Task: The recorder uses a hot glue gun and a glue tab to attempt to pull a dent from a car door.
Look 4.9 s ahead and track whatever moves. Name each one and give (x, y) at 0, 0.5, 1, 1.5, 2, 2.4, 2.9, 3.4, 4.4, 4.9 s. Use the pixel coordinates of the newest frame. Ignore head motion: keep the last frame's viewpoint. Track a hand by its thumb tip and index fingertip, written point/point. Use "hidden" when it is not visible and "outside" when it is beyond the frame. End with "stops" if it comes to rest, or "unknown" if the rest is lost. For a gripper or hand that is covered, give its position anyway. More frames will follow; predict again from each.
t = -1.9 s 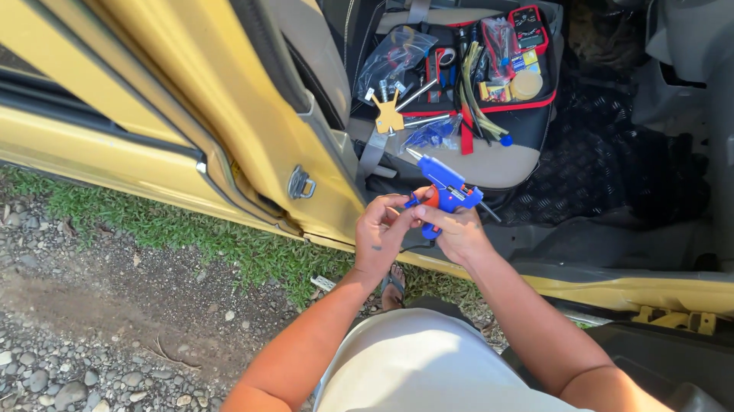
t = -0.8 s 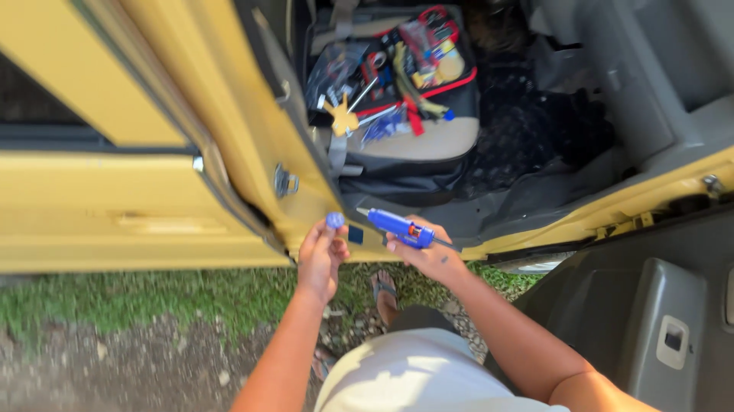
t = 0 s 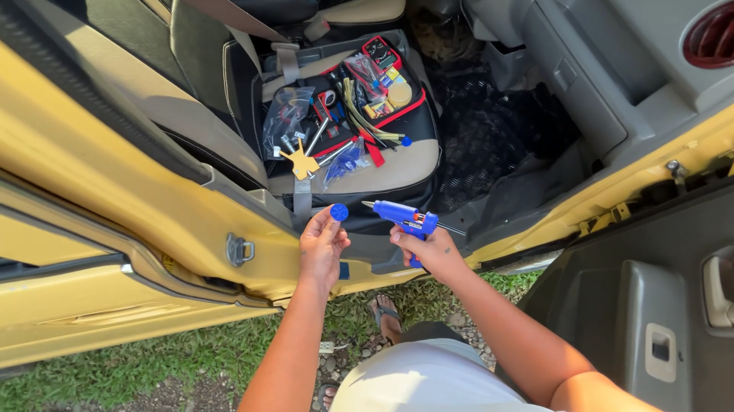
round blue glue tab: (338, 212) (350, 210) (352, 211) (353, 208) (346, 218) (350, 223) (351, 221) (357, 219) (362, 221) (366, 221)
left hand: (335, 217)/(335, 209) (347, 214)/(347, 206) (350, 214)/(349, 207) (351, 214)/(352, 210) (343, 224)/(345, 218) (348, 227)/(347, 222) (345, 224)/(349, 218) (350, 219)/(355, 214) (357, 221)/(361, 217) (359, 221)/(364, 216)
right hand: (395, 237)/(394, 234) (401, 234)/(398, 233) (403, 234)/(400, 233) (407, 233)/(405, 233) (408, 241)/(407, 241) (412, 240)/(411, 240) (409, 241)/(408, 242) (406, 245)/(405, 244) (399, 238)/(401, 238) (400, 236)/(402, 235)

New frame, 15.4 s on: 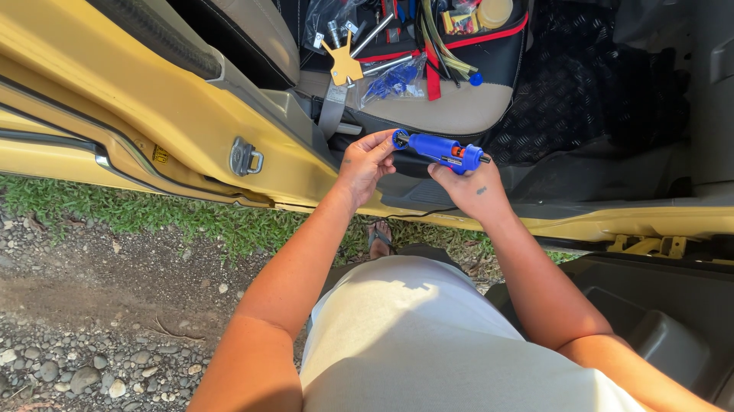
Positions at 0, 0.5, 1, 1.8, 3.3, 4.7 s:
right hand: (432, 169)/(430, 154) (433, 167)/(431, 156) (435, 167)/(432, 153) (437, 168)/(435, 156) (431, 176)/(430, 165) (436, 176)/(435, 169)

